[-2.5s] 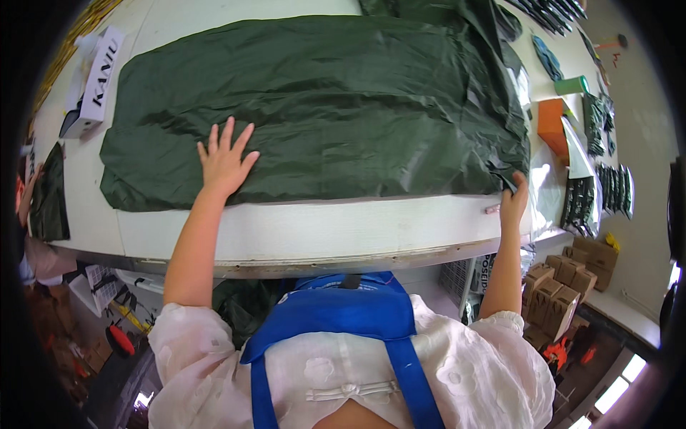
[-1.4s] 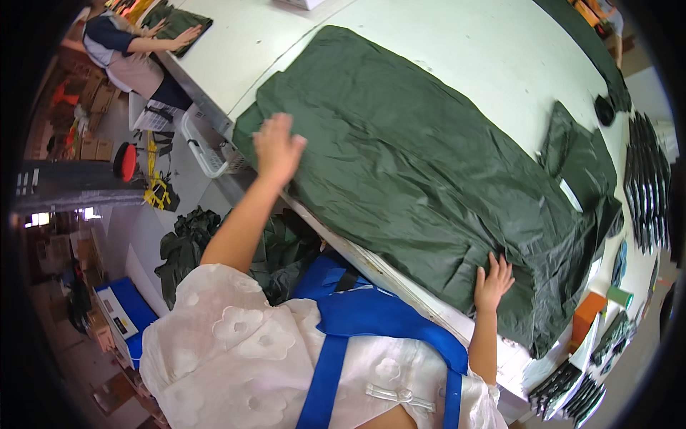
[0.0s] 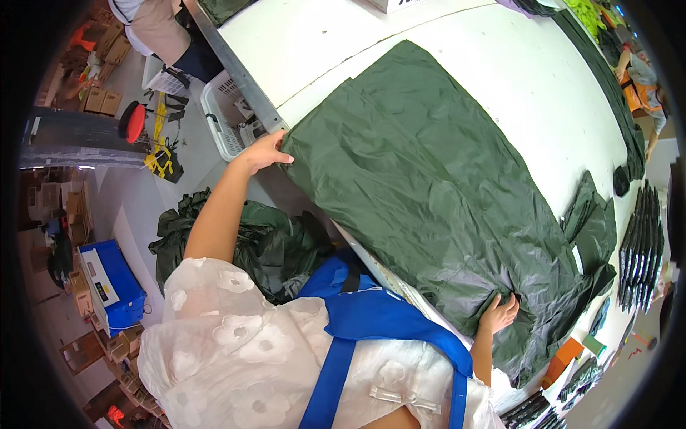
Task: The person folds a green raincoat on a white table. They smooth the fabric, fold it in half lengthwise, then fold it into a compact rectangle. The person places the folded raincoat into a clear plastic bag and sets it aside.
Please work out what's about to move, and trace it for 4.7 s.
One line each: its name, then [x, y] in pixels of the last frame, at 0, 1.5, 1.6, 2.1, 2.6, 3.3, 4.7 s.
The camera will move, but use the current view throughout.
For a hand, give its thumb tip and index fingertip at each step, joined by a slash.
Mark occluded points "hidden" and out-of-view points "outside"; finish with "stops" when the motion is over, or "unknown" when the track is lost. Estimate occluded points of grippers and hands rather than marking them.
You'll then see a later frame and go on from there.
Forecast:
green raincoat: [434, 198] [470, 230] [483, 239] [486, 252] [518, 266] [494, 271] [494, 250]
left hand: [294, 158]/[296, 146] [379, 153]/[399, 133] [388, 147]/[404, 123] [544, 292]/[558, 281] [518, 312]/[530, 302] [559, 249]/[557, 241] [526, 256]/[530, 234]
right hand: [500, 296]/[515, 295] [479, 309]/[493, 300] [507, 312]/[514, 306] [600, 260]/[598, 261] [544, 309]/[565, 295] [528, 341]/[531, 336] [546, 261]/[549, 251]

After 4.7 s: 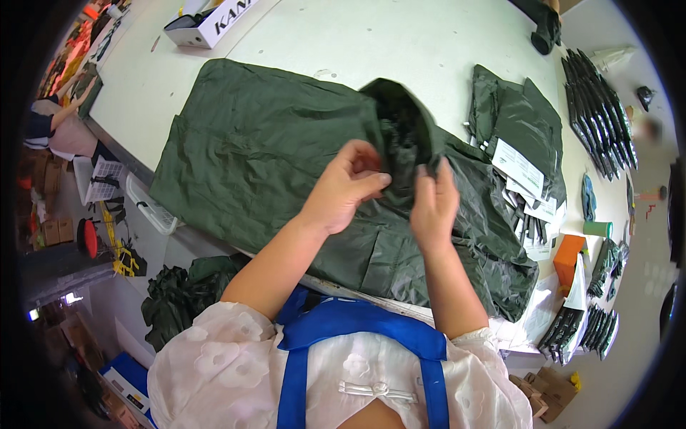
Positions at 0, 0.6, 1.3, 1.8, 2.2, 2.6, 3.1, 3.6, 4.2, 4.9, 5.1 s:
green raincoat: [338, 193] [361, 190] [348, 179] [388, 186] [361, 184] [360, 189] [345, 210] [376, 246] [394, 246] [329, 217] [314, 213]
left hand: [382, 180]/[377, 155] [283, 129]/[281, 127] [282, 110]/[285, 108] [321, 91]/[320, 79] [332, 90]/[342, 79] [329, 103]/[332, 93] [274, 174]/[273, 173] [311, 252]/[316, 222] [316, 244]/[324, 215] [317, 264]/[318, 236] [229, 206]/[199, 201]
right hand: [418, 170]/[419, 158] [480, 166]/[484, 165] [493, 161]/[496, 161] [486, 162]/[491, 160] [487, 165]/[491, 162] [488, 174]/[490, 163] [496, 287]/[497, 278] [455, 296]/[456, 283] [528, 272]/[530, 262] [405, 244]/[428, 222] [409, 235]/[431, 216]

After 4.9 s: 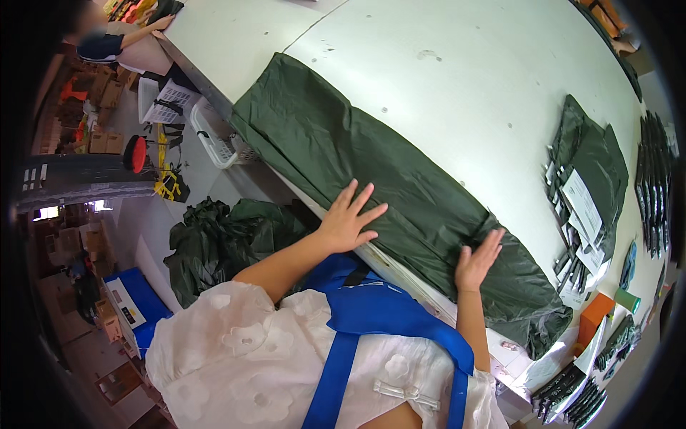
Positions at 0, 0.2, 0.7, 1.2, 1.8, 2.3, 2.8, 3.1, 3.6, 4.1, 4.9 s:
green raincoat: [402, 193] [389, 183] [372, 178] [409, 164] [425, 188] [405, 175] [387, 151] [377, 148] [381, 133] [351, 136] [356, 132]
left hand: [374, 235]/[386, 208] [304, 151]/[273, 138] [256, 140]/[226, 129] [311, 49]/[319, 45] [379, 182]/[391, 150] [375, 196]/[382, 160] [298, 125]/[287, 102] [296, 126]/[286, 102] [279, 93]/[269, 83] [279, 89]/[282, 75] [285, 81]/[286, 75]
right hand: [464, 244]/[493, 230] [470, 237]/[495, 225] [468, 241]/[494, 228] [479, 233]/[506, 222] [506, 213]/[510, 212] [503, 204]/[521, 196] [378, 169]/[382, 141] [359, 121]/[374, 92] [292, 117]/[289, 95] [312, 85]/[316, 69] [307, 103]/[304, 85]

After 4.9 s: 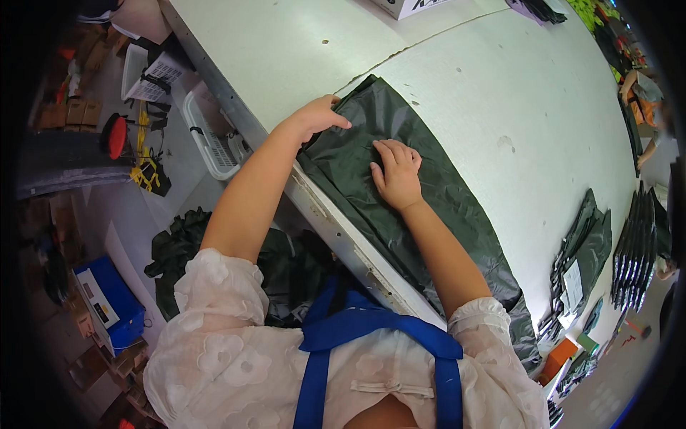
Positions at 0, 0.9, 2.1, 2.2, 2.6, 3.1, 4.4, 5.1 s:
green raincoat: [429, 220] [432, 220] [440, 241] [439, 237] [435, 239] [433, 240] [519, 302] [507, 335]
left hand: [347, 124]/[343, 111] [356, 129]/[341, 103] [412, 197]/[423, 171] [418, 222]/[431, 195] [386, 223]/[391, 190] [375, 246]/[385, 211] [491, 328]/[499, 312] [486, 310]/[499, 286]
right hand: [375, 166]/[378, 144] [375, 165]/[376, 147] [439, 156]/[434, 154] [442, 164]/[448, 159] [444, 167]/[454, 152] [417, 175]/[422, 167] [571, 349]/[573, 327] [514, 371]/[519, 364]

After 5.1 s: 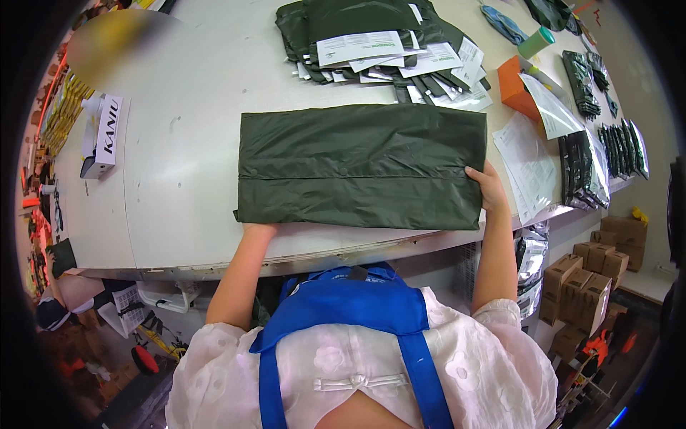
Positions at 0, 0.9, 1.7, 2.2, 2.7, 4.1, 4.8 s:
green raincoat: [362, 168] [375, 169] [380, 182] [378, 171] [381, 167] [446, 146] [454, 169]
left hand: [290, 190]/[273, 166] [282, 131]/[274, 120] [287, 227]/[263, 187] [286, 229]/[292, 201] [318, 153]/[316, 129] [476, 185]/[462, 140] [415, 178]/[392, 154]
right hand: [466, 170]/[463, 157] [485, 128]/[479, 129] [484, 133]/[488, 141] [483, 128]/[486, 136] [481, 130]/[487, 138] [419, 156]/[403, 144] [505, 223]/[499, 221]

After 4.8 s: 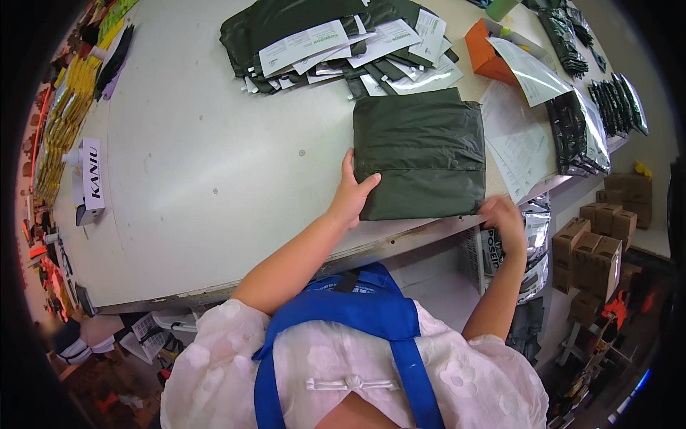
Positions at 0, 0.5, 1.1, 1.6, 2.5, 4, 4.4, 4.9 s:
green raincoat: [420, 157] [407, 143] [326, 162] [297, 178] [304, 198] [304, 263] [360, 211] [365, 158]
green pouch with white label: [300, 27] [300, 27] [300, 27] [300, 27] [300, 27] [300, 27] [294, 20] [256, 111]
left hand: [377, 176]/[351, 153] [366, 169]/[353, 155] [294, 225]/[322, 195] [272, 225]/[295, 215] [289, 229]/[283, 208] [274, 246]/[287, 227] [272, 63]/[252, 68] [246, 171]/[237, 174]
right hand: [488, 207]/[482, 205] [455, 118]/[458, 125] [365, 193]/[376, 190] [334, 155]/[350, 147] [337, 180]/[336, 171] [366, 274]/[352, 239] [394, 258]/[394, 227] [382, 200]/[385, 168]

